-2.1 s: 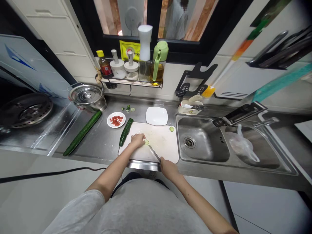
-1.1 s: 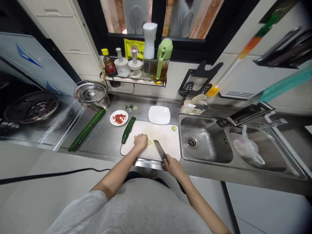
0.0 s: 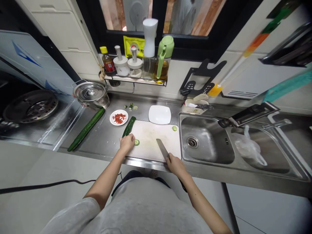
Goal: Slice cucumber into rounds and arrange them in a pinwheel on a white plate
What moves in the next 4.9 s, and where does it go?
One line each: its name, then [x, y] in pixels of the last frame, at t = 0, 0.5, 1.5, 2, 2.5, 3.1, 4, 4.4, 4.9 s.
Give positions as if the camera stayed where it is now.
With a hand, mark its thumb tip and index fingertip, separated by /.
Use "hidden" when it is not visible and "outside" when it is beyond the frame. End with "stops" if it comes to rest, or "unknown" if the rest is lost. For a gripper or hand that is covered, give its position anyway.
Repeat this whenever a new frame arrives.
kitchen knife with black handle: [164, 151] [174, 148] [177, 144] [176, 141] stops
square white plate: [159, 114] [159, 114] [159, 114] [159, 114] [162, 114] [163, 115] [155, 143] stops
left hand: [132, 140]/[134, 140] [138, 143]/[137, 141] [140, 144]/[142, 142] unknown
right hand: [168, 158]/[168, 158] [175, 149]/[175, 151] [179, 144]/[181, 144] [175, 118]/[177, 116] [171, 116]/[171, 117] [170, 117]/[172, 118] [165, 144]/[169, 147] [166, 144]/[167, 145] [166, 144]/[169, 141]

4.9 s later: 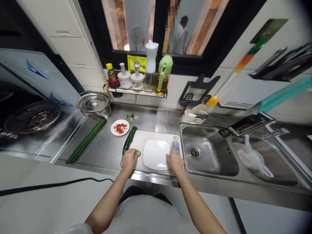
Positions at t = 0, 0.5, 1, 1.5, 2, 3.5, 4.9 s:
thin cucumber slice: hidden [148, 155] [151, 155] [151, 154] [151, 153] [158, 142] [158, 145]
left hand: [136, 154]/[137, 152] [145, 154]/[147, 154] [151, 153]/[149, 156] [152, 153]/[150, 157] [153, 154]/[149, 157] [157, 144]/[156, 144] [157, 143]/[157, 143]
right hand: [168, 155]/[171, 152] [151, 156]/[149, 155] [154, 153]/[154, 156] [154, 156]/[152, 158] [154, 157]/[154, 159] [160, 145]/[160, 146] [158, 148]/[160, 147]

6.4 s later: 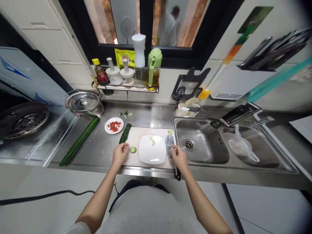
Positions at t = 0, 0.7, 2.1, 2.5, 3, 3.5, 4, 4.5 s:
left hand: [128, 146]/[128, 145] [132, 150]/[131, 148] [143, 151]/[142, 148] [144, 153]/[143, 151] [143, 153]/[145, 153] [144, 152]/[142, 152] [145, 151]/[142, 149] [146, 151]/[142, 145]
right hand: [172, 148]/[171, 147] [166, 152]/[165, 152] [146, 148]/[146, 148] [147, 151]/[146, 151] stops

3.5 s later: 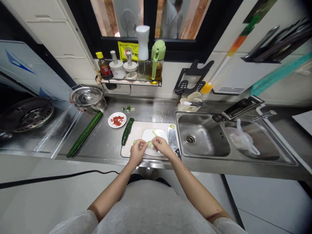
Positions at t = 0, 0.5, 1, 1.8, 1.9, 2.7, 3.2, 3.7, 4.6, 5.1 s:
thin cucumber slice: [150, 144] [150, 144] [148, 141] [150, 141] [151, 140] [155, 132] [155, 133] [155, 133] [156, 133] [153, 133]
left hand: [148, 143]/[146, 144] [149, 142]/[146, 141] [150, 142]/[145, 138] [152, 141]/[149, 138] [153, 141]/[149, 138] [153, 134]/[154, 133] [152, 133]/[153, 133] [154, 133]/[153, 133] [154, 133]/[153, 134] [140, 136]/[139, 135]
right hand: [152, 141]/[153, 142] [152, 143]/[152, 145] [152, 143]/[152, 144] [153, 140]/[155, 141] [154, 139]/[156, 140] [157, 132]/[156, 132] [157, 131]/[157, 131] [157, 131]/[157, 130] [160, 132]/[162, 132] [170, 136]/[169, 138]

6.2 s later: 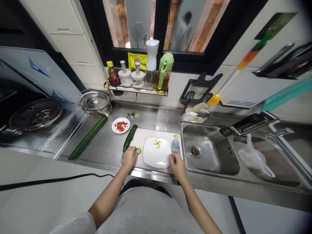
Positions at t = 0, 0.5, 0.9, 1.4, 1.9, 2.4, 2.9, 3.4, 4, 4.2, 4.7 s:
thin cucumber slice: hidden [149, 149] [153, 154] [153, 150] [153, 147] [155, 151] [157, 152] [164, 152] stops
left hand: [136, 152]/[137, 151] [149, 148]/[148, 146] [154, 152]/[152, 146] [152, 147]/[151, 146] [154, 150]/[151, 143] [155, 149]/[152, 143] [155, 151]/[154, 145] [163, 155]/[166, 149] [164, 150]/[166, 148] stops
right hand: [171, 156]/[169, 157] [157, 151]/[157, 150] [153, 151]/[154, 151] [155, 148]/[155, 150] [155, 150]/[156, 152] [156, 150]/[158, 153] [158, 152]/[159, 155] [168, 156]/[167, 159] [168, 155]/[167, 155] stops

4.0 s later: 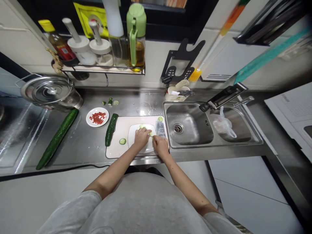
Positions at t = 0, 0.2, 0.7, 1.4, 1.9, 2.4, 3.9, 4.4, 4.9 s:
thin cucumber slice: hidden hidden hidden hidden hidden hidden [123, 140] [124, 142] [133, 143]
left hand: [149, 134]/[151, 132] [150, 135]/[151, 132] [151, 134]/[150, 132] [151, 135]/[150, 132] [139, 133]/[139, 131] [118, 142]/[118, 139] [121, 142]/[121, 141] [124, 141]/[123, 140] [133, 142]/[131, 137]
right hand: [154, 139]/[153, 138] [154, 141]/[153, 139] [154, 140]/[153, 138] [154, 140]/[152, 138] [166, 135]/[164, 133] [167, 136]/[166, 134] [163, 140]/[162, 138] [160, 140]/[159, 138] [134, 141]/[134, 141]

